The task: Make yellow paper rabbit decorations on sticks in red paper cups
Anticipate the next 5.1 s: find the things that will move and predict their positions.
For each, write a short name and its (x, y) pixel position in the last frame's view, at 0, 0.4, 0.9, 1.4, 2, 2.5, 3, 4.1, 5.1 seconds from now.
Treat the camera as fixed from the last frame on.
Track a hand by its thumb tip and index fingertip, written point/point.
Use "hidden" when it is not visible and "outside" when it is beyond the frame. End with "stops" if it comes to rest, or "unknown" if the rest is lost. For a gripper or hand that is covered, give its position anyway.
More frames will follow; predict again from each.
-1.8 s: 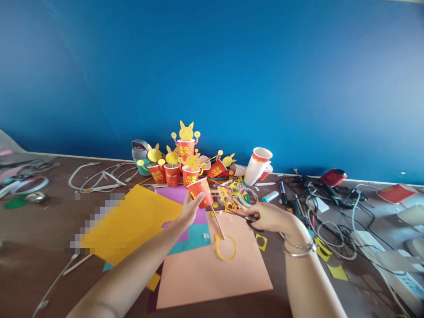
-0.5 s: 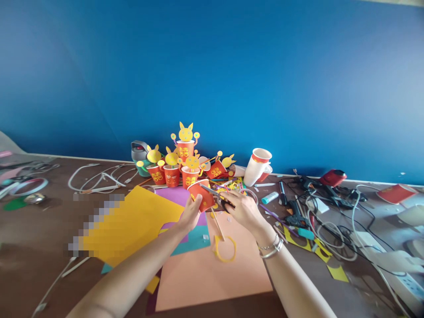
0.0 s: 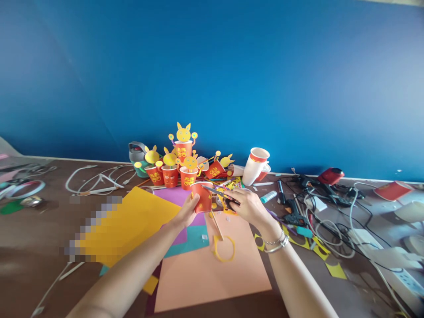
left hand: (198, 194)/(206, 190) (196, 191)/(207, 191) (196, 191)/(206, 187) (198, 192)/(201, 186) (194, 191)/(202, 187) (195, 192)/(204, 187) (195, 192)/(206, 187) (196, 194)/(203, 187) (196, 191)/(199, 185)

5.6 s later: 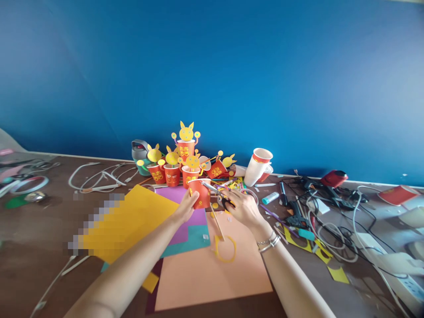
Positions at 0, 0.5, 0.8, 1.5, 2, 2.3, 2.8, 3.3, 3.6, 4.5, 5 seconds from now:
black-handled scissors: (220, 195) (222, 195) (222, 195) (236, 218) (239, 228) (238, 229) (237, 229) (240, 232) (240, 232) hidden hidden
wooden stick: (217, 222) (217, 222) (217, 222) (217, 222) (217, 222) (217, 222) (217, 222) (215, 197) (229, 200) (246, 220) (244, 224)
left hand: (198, 191)/(204, 183) (196, 192)/(206, 186) (194, 190)/(204, 187) (202, 191)/(203, 181) (204, 192)/(203, 183) (203, 192)/(203, 181) (199, 188)/(198, 181) (197, 188)/(193, 179) (200, 190)/(195, 179) (207, 196)/(204, 185) (207, 195)/(203, 185)
right hand: (229, 200)/(220, 192) (230, 200)/(222, 193) (231, 200)/(222, 193) (245, 226)/(241, 222) (243, 231)/(238, 222) (245, 234)/(238, 222) (243, 232)/(242, 234) (226, 217)/(226, 219) (235, 218)/(232, 213) (223, 205)/(217, 204) (221, 207)/(216, 206)

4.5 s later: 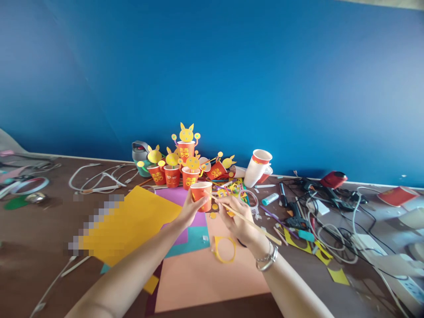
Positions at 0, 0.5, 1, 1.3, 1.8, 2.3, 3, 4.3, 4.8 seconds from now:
red paper cup: (202, 195) (201, 196) (202, 196) (206, 196) (197, 190) (196, 189) (198, 191) stops
wooden stick: (245, 220) (244, 224) (236, 232) (235, 232) (222, 205) (220, 217) stops
left hand: (207, 197)/(204, 187) (207, 196)/(203, 186) (209, 199)/(203, 186) (213, 205)/(205, 188) (208, 196)/(199, 183) stops
right hand: (222, 206)/(217, 205) (221, 208)/(216, 207) (217, 209)/(210, 206) (216, 208)/(208, 203) (217, 203)/(208, 203) (215, 209)/(208, 209) (212, 210)/(205, 207) (211, 209)/(210, 214) (211, 209)/(204, 209)

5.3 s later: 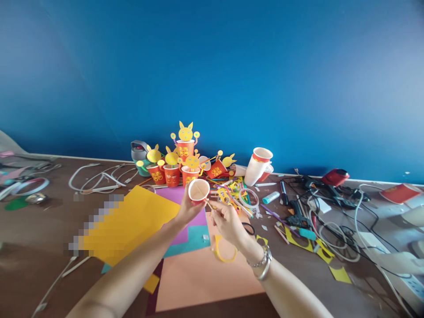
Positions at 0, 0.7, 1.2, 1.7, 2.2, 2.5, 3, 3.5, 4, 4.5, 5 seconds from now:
black-handled scissors: (246, 227) (246, 227) (246, 227) (246, 227) (246, 227) (246, 227) (246, 227) (246, 227) (246, 227) (246, 227) (236, 229)
wooden stick: (212, 207) (223, 211) (223, 209) (224, 210) (222, 207) (222, 208) (209, 199) (210, 198) (222, 206) (216, 233) (215, 240)
right hand: (210, 212)/(204, 212) (217, 206)/(210, 198) (220, 206)/(212, 198) (221, 206)/(212, 198) (222, 208)/(212, 206) (218, 207)/(209, 203) (217, 212)/(207, 204) (215, 215)/(207, 202) (234, 217)/(224, 211) (230, 221)/(223, 224) (240, 228)/(232, 224)

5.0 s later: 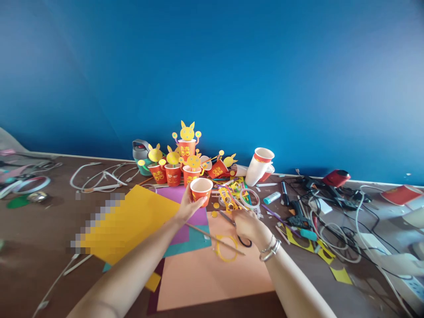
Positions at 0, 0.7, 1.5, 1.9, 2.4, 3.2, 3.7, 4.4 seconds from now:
red paper cup: (201, 191) (208, 196) (210, 201) (211, 201) (212, 202) (208, 197) (202, 190) (194, 187)
black-handled scissors: (238, 229) (220, 200) (218, 212) (217, 213) (222, 217) (229, 218) (228, 227) (228, 226)
wooden stick: (215, 238) (215, 238) (215, 238) (215, 238) (215, 238) (215, 238) (215, 238) (229, 207)
left hand: (207, 195)/(202, 180) (214, 206)/(209, 187) (216, 213)/(213, 192) (215, 212)/(212, 193) (216, 212)/(214, 195) (212, 205)/(208, 189) (209, 197)/(199, 181) (201, 190)/(193, 178)
right hand: (241, 228)/(233, 224) (229, 202)/(220, 189) (231, 208)/(217, 194) (230, 208)/(216, 192) (229, 210)/(216, 194) (236, 213)/(220, 197) (228, 220)/(226, 223) (245, 218)/(243, 217)

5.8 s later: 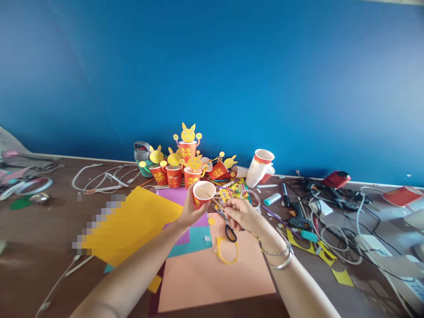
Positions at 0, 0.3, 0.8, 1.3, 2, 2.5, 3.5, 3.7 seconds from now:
red paper cup: (203, 193) (202, 193) (202, 193) (210, 198) (220, 206) (244, 265) (217, 202) (215, 199)
wooden stick: (221, 208) (220, 209) (220, 208) (227, 206) (211, 183) (255, 196) (241, 179) (241, 203)
left hand: (209, 200)/(203, 184) (207, 199)/(199, 181) (206, 199)/(196, 180) (215, 208)/(203, 185) (226, 224)/(222, 195) (238, 285)/(254, 247) (222, 217)/(216, 192) (221, 213)/(215, 191)
right hand: (223, 211)/(224, 213) (220, 209)/(221, 210) (219, 211)/(219, 213) (225, 210)/(225, 213) (233, 198)/(235, 212) (256, 179)/(254, 188) (247, 188)/(243, 194) (244, 199)/(242, 200)

